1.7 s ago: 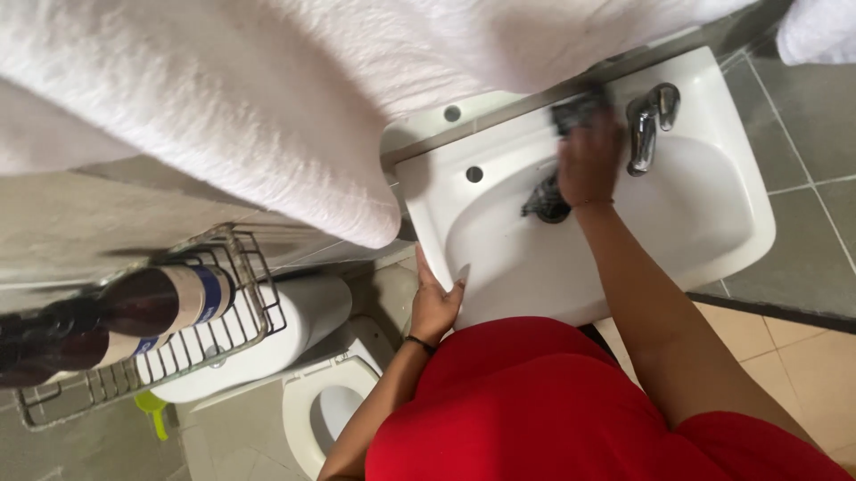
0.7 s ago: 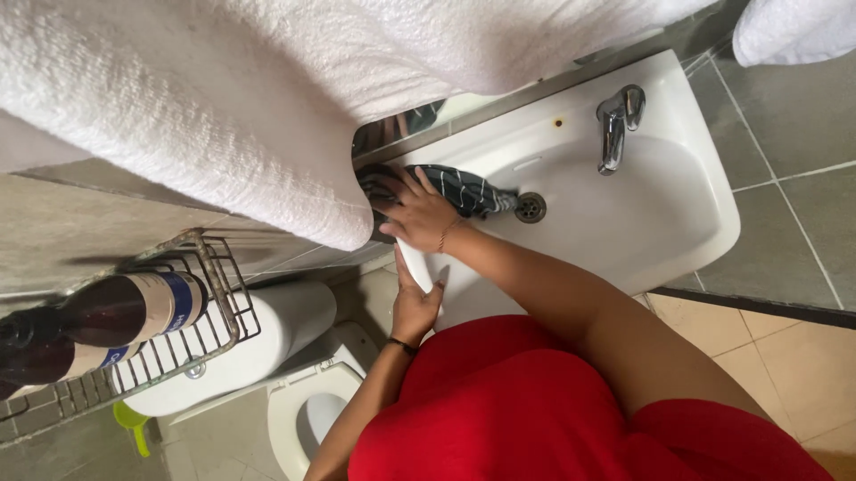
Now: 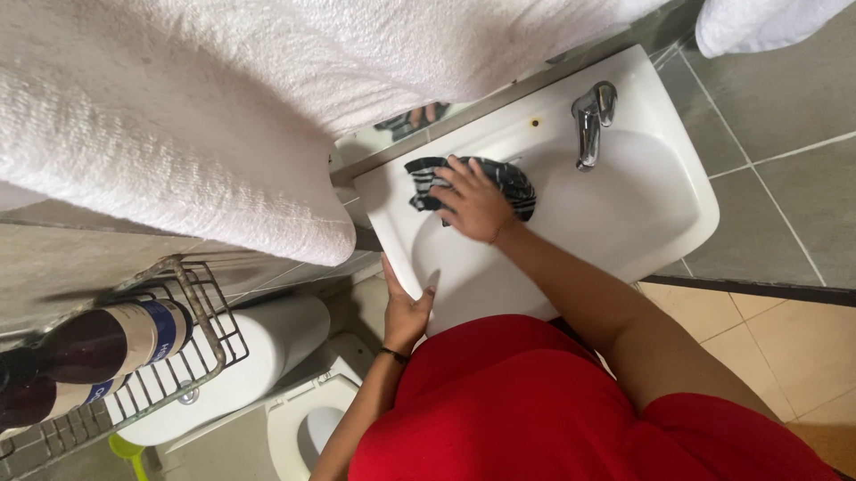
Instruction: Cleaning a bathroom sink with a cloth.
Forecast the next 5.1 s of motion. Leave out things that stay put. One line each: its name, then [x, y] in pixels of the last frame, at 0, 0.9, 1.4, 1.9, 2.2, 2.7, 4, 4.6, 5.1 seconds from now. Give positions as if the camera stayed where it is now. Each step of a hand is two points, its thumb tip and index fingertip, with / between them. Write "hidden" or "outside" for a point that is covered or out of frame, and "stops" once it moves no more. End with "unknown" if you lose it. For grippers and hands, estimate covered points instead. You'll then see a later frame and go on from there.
black and white plaid cloth: [471, 184] [498, 143] [472, 190] [511, 261] [588, 227] [627, 156] [480, 178] [449, 208] [434, 222]
left hand: [430, 289]/[378, 252] [430, 286]/[377, 252] [405, 276]/[382, 252] [403, 279]/[381, 255] [405, 280]/[378, 264] [429, 329]/[395, 322] [530, 149]/[511, 126] [488, 176]/[480, 161] [471, 187]/[462, 179]
right hand: [444, 206]/[440, 180] [462, 166]/[471, 145] [434, 230]/[432, 212] [478, 322]/[473, 308] [583, 266]/[588, 260] [629, 150]/[622, 130] [650, 227]/[638, 213] [652, 216]/[644, 205] [655, 216]/[647, 204]

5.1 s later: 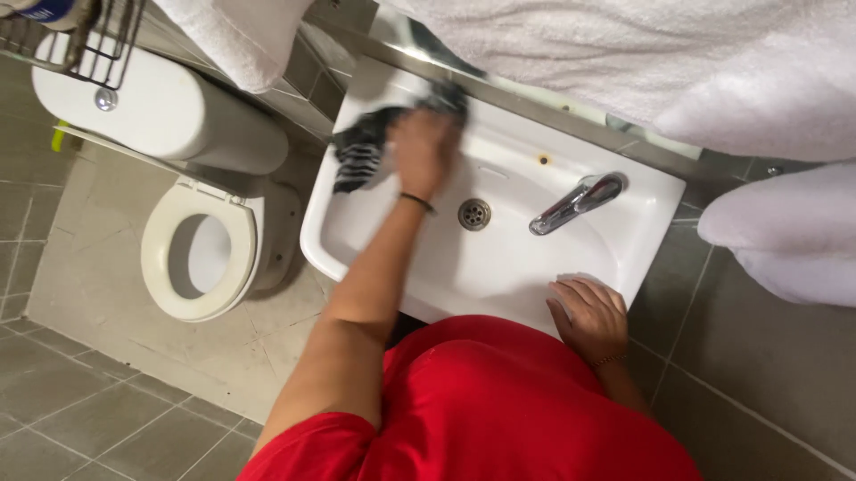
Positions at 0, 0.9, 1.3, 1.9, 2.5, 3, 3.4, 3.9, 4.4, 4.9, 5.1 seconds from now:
black and white plaid cloth: [385, 131] [391, 117] [493, 157] [446, 144] [465, 151] [462, 178] [479, 174] [415, 161] [394, 163] [372, 193] [389, 163]
left hand: [445, 134]/[442, 120] [416, 132]/[406, 99] [519, 183]/[546, 161] [483, 164]/[497, 132] [496, 171]/[518, 143] [492, 170]/[452, 162] [511, 153]/[468, 146] [403, 116]/[385, 74] [371, 127]/[362, 87] [348, 168]/[336, 122] [372, 119]/[352, 80]

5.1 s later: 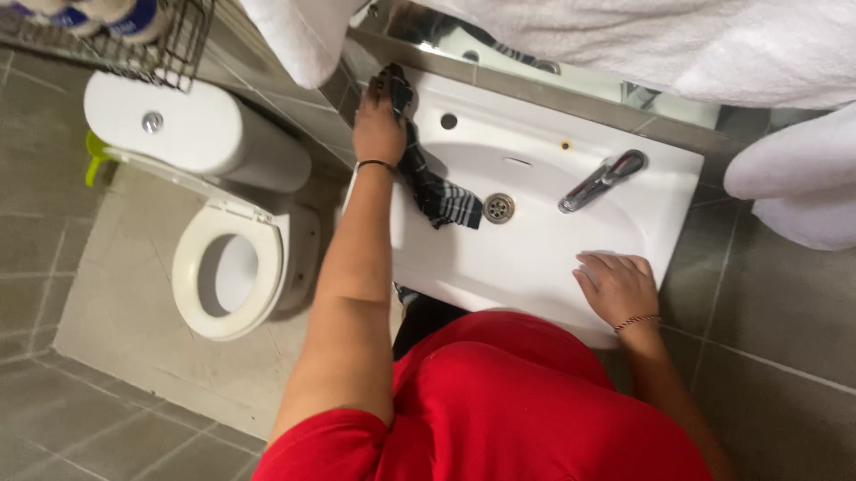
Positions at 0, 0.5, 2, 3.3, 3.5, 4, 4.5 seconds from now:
black and white plaid cloth: [417, 163] [382, 193] [434, 40] [541, 119] [471, 111] [469, 115] [457, 110]
left hand: [400, 122]/[382, 85] [365, 167]/[366, 147] [390, 164]/[373, 104] [389, 160]/[380, 101] stops
right hand: [576, 271]/[580, 258] [389, 218]/[386, 167] [474, 74]/[461, 54] [519, 113]/[531, 109] [462, 119]/[469, 114] [441, 123]/[451, 120] [441, 117]/[448, 113]

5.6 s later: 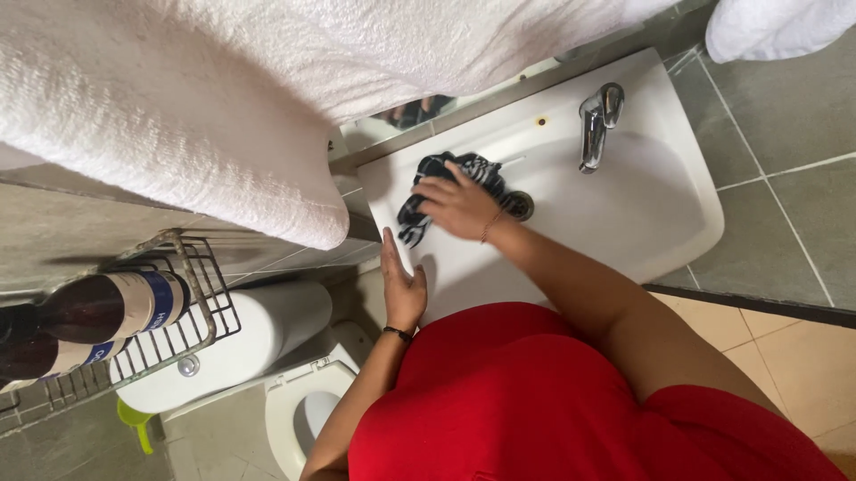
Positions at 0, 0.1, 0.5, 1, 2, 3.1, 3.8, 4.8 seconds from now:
black and white plaid cloth: [444, 187] [473, 169] [435, 184] [447, 179] [481, 190] [623, 205] [621, 101] [622, 109]
left hand: [418, 267]/[383, 226] [420, 268]/[384, 226] [419, 266]/[384, 225] [417, 255]/[379, 228] [404, 252]/[376, 229] [415, 280]/[383, 256] [419, 295]/[386, 287] [417, 294]/[385, 285]
right hand: [437, 201]/[435, 193] [466, 178]/[464, 171] [416, 207]/[418, 198] [419, 214]/[420, 188] [461, 190]/[479, 183] [603, 249]/[585, 238] [605, 136]/[607, 106] [615, 138]/[610, 117]

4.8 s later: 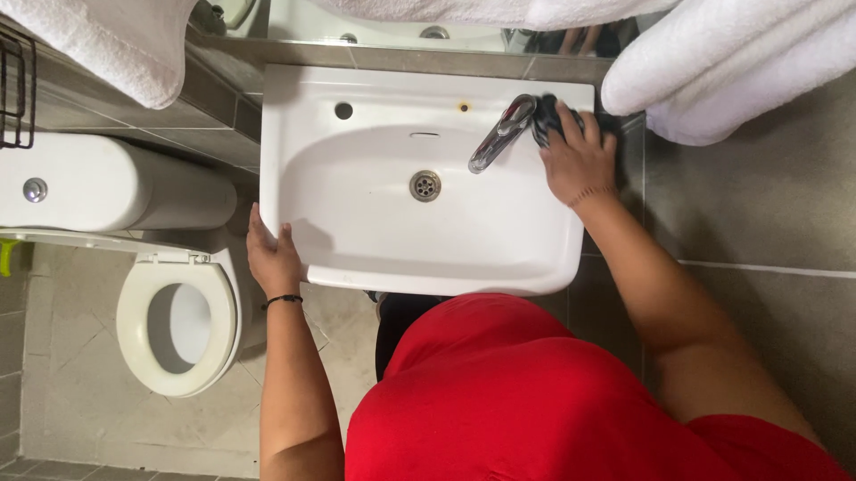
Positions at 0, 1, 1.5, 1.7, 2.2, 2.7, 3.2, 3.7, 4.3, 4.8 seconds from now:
black and white plaid cloth: [562, 127] [573, 118] [508, 262] [390, 255] [420, 175] [477, 120] [454, 131] [461, 133] [493, 120] [433, 144]
left hand: [285, 228]/[254, 205] [302, 222]/[270, 183] [334, 236]/[331, 191] [379, 278]/[386, 220] [436, 106]/[409, 34] [507, 115]/[515, 95] [468, 124]/[488, 92] [475, 120]/[491, 86] [517, 101]/[526, 67] [421, 100]/[413, 71]
right hand: [543, 155]/[549, 131] [564, 142]/[581, 115] [493, 262]/[500, 267] [404, 254]/[407, 244] [551, 253]/[564, 228] [552, 258]/[560, 239] [552, 258]/[559, 241] [558, 262]/[564, 243] [571, 259]/[578, 244] [569, 263]/[576, 248]

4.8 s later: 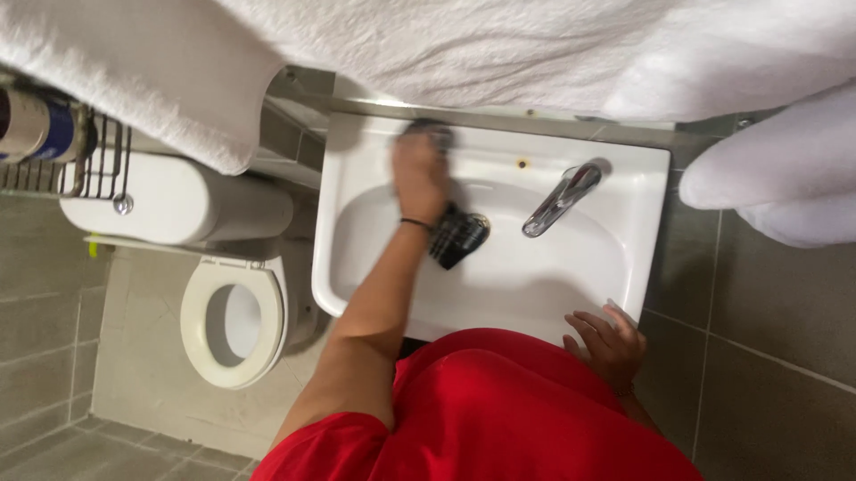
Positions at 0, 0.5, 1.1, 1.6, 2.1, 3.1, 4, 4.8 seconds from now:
black and white plaid cloth: [444, 200] [392, 208] [468, 221] [449, 212] [414, 223] [419, 228] [407, 217] [388, 219]
left hand: [437, 158]/[433, 132] [365, 154]/[359, 135] [464, 191]/[472, 166] [445, 184]/[444, 150] [387, 184]/[380, 159] [385, 190]/[381, 168] [358, 170]/[345, 139] [367, 166]/[356, 137]
right hand: [564, 331]/[573, 318] [570, 336]/[578, 323] [573, 335]/[580, 322] [571, 335]/[578, 326] [569, 337]/[574, 326] [571, 340]/[575, 324] [566, 338]/[572, 324] [548, 333]/[553, 321]

